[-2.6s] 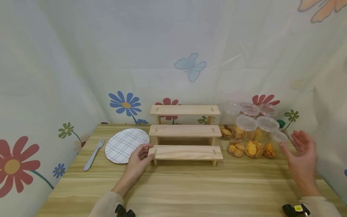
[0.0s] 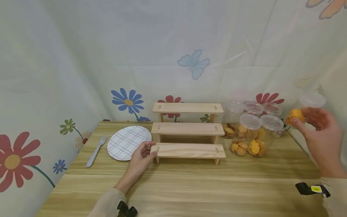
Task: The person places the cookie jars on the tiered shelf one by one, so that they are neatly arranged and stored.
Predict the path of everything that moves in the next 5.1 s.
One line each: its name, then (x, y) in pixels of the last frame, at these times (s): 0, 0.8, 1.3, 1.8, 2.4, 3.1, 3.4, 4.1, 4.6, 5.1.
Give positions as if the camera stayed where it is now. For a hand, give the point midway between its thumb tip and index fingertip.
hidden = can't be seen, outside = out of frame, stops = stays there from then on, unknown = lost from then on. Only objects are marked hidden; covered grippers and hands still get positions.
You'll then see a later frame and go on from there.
small clear cookie jar: (304, 108) (231, 90) (197, 89) (174, 92) (168, 95) stops
right hand: (291, 113) (224, 91) (193, 91) (172, 92) (165, 96) (169, 95) (179, 98) (230, 105) (273, 114) (272, 127)

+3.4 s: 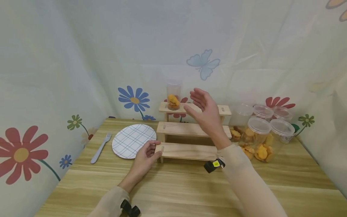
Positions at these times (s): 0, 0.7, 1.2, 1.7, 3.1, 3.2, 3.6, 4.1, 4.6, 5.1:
tall clear jar of yellow flower-shaped cookies: (273, 140) (273, 140) (273, 140) (273, 140) (273, 140) (273, 140) (275, 139) (284, 129) (299, 106) (278, 88)
right hand: (186, 98) (239, 108) (283, 119) (281, 132) (262, 147) (262, 147) (263, 146) (272, 138) (282, 116) (263, 99)

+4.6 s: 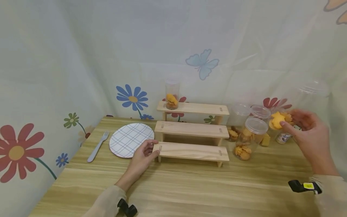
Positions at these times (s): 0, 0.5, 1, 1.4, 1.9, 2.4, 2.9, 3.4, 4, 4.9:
tall clear jar of yellow flower-shaped cookies: (297, 106) (276, 88) (237, 82) (212, 80) (199, 85) (193, 88) stops
right hand: (279, 116) (261, 99) (226, 93) (206, 91) (193, 94) (191, 97) (190, 98) (196, 97) (216, 103) (257, 123)

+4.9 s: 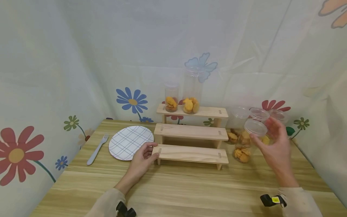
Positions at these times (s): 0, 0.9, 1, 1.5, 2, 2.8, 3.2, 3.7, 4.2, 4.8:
tall clear jar of golden-brown cookies: (249, 141) (249, 141) (249, 141) (248, 141) (249, 141) (251, 138) (254, 132) (250, 123) (233, 97) (217, 94)
right hand: (255, 126) (244, 137) (243, 138) (241, 142) (240, 144) (242, 140) (245, 135) (240, 121) (223, 99) (210, 96)

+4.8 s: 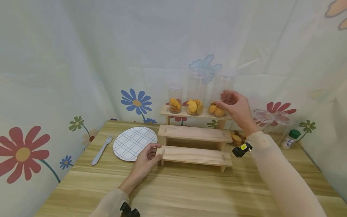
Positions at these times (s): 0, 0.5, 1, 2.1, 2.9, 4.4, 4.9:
right hand: (214, 97) (214, 99) (217, 99) (249, 114) (285, 120) (273, 130) (270, 132)

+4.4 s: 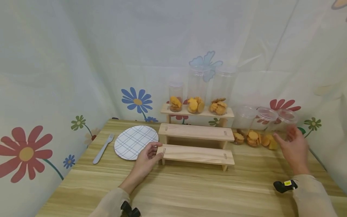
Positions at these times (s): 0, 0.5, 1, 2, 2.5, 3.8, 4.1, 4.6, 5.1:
tall clear jar of round yellow biscuits: (279, 130) (278, 129) (284, 130) (282, 115) (251, 118) (175, 110) (172, 112) stops
right hand: (277, 128) (273, 131) (280, 130) (272, 117) (243, 121) (172, 112) (169, 115) stops

